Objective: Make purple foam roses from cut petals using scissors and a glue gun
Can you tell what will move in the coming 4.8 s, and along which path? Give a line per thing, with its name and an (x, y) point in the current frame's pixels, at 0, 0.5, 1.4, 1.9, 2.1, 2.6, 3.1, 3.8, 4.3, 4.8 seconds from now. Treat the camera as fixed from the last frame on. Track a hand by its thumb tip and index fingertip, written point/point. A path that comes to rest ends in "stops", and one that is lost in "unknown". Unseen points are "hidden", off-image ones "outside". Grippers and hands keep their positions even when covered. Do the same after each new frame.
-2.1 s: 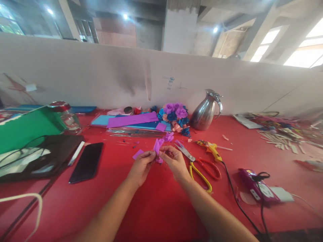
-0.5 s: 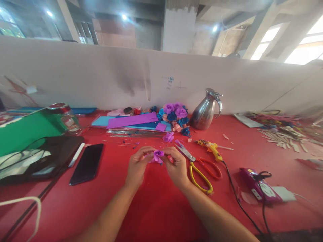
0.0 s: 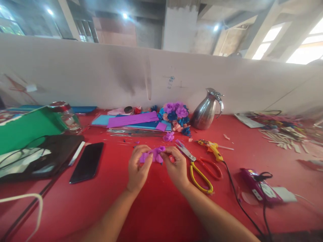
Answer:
purple foam rose bud: (157, 153) (155, 153) (157, 157) (160, 155) (161, 155) (160, 156) (160, 151) (159, 147) stops
left hand: (152, 154)/(152, 153) (149, 150)/(147, 153) (150, 154)/(154, 153) (154, 156)/(157, 152) (155, 158)/(159, 152) (159, 158)/(162, 152) (159, 156)/(159, 149) (157, 155)/(157, 149) (158, 154)/(157, 149) (158, 154)/(154, 146)

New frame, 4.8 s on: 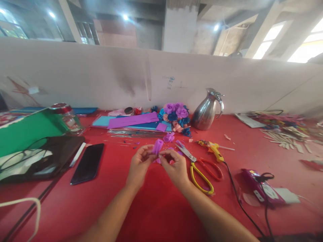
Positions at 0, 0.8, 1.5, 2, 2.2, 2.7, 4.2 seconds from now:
left hand: (158, 155)/(154, 147) (160, 156)/(157, 152) (158, 157)/(155, 154) (158, 155)/(157, 151) (159, 155)/(161, 152) stops

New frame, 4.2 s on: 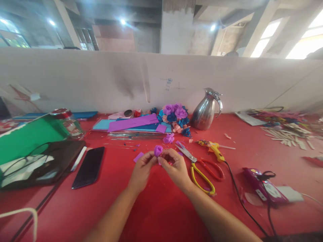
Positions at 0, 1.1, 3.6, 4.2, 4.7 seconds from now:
purple foam rose bud: (158, 151) (152, 147) (141, 151) (148, 153) (150, 154)
yellow glue gun: (214, 148) (214, 148) (215, 146) (188, 167) (176, 175)
left hand: (159, 157)/(161, 155) (157, 157)/(155, 153) (153, 164)/(149, 161) (153, 168)/(150, 168) (154, 170)/(151, 166)
right hand: (159, 159)/(158, 158) (160, 159)/(159, 153) (213, 150)/(215, 152) (183, 174)/(184, 174) (172, 185)/(174, 181)

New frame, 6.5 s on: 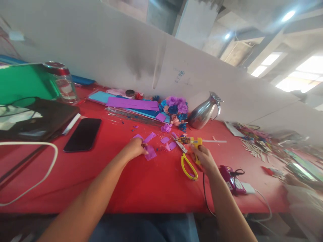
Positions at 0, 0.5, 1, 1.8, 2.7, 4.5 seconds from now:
purple foam rose bud: (150, 138) (148, 138) (150, 135) (156, 128) (160, 135) (162, 131)
yellow glue gun: (195, 144) (199, 142) (202, 144) stops
purple foam petal: (150, 154) (150, 154) (155, 149) (167, 131) (165, 133) (162, 132)
left hand: (146, 153)/(146, 150) (148, 152)/(145, 148) (151, 147)/(151, 144) (154, 134)/(154, 140) (160, 139)/(155, 147) unknown
right hand: (189, 145)/(190, 151) (197, 139)/(198, 142) (159, 144)/(154, 146) (172, 132)/(170, 133) (169, 133)/(167, 134) (162, 138)/(159, 137)

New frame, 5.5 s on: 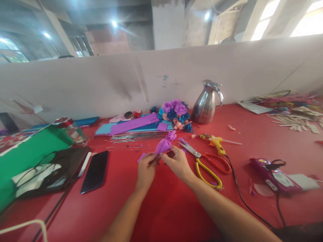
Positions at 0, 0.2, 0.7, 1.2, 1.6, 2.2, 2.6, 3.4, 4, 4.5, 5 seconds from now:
purple foam rose bud: (163, 147) (160, 146) (163, 147) (163, 147) (163, 147) (161, 146) (158, 146) (156, 158) (157, 147) (156, 153) (158, 149)
left hand: (161, 157)/(162, 163) (160, 155)/(160, 164) (162, 156)/(162, 155) (157, 155)/(157, 153) (161, 156)/(158, 156) (159, 155)/(160, 158) (157, 155)/(158, 157) (157, 159)/(156, 153) (158, 156)/(160, 153) (159, 162)/(160, 161) (155, 153)/(159, 152)
right hand: (162, 154)/(161, 155) (163, 154)/(161, 153) (163, 154)/(160, 154) (162, 154)/(160, 154) (161, 155)/(160, 155) (161, 154)/(161, 154) (158, 156)/(158, 155) (156, 160)/(154, 161) (158, 155)/(158, 158) (156, 161)/(164, 158) (154, 160)/(156, 153)

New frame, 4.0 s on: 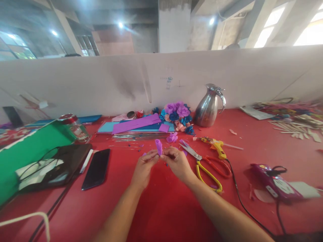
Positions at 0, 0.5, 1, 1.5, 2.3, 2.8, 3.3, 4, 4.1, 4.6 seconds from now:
left hand: (160, 156)/(162, 153) (161, 162)/(162, 162) (157, 154)/(161, 153) (160, 159)/(163, 159) (157, 153)/(158, 155) (157, 153)/(159, 153) (158, 154)/(159, 152) (162, 158)/(164, 153) (162, 158)/(163, 154) (158, 157)/(159, 153)
right hand: (160, 156)/(160, 158) (158, 161)/(166, 158) (156, 160)/(159, 153) (159, 161)/(160, 157) (162, 156)/(166, 144) (163, 158)/(167, 146) (159, 157)/(164, 146) (158, 157)/(159, 157) (158, 157)/(159, 154) (163, 158)/(161, 153)

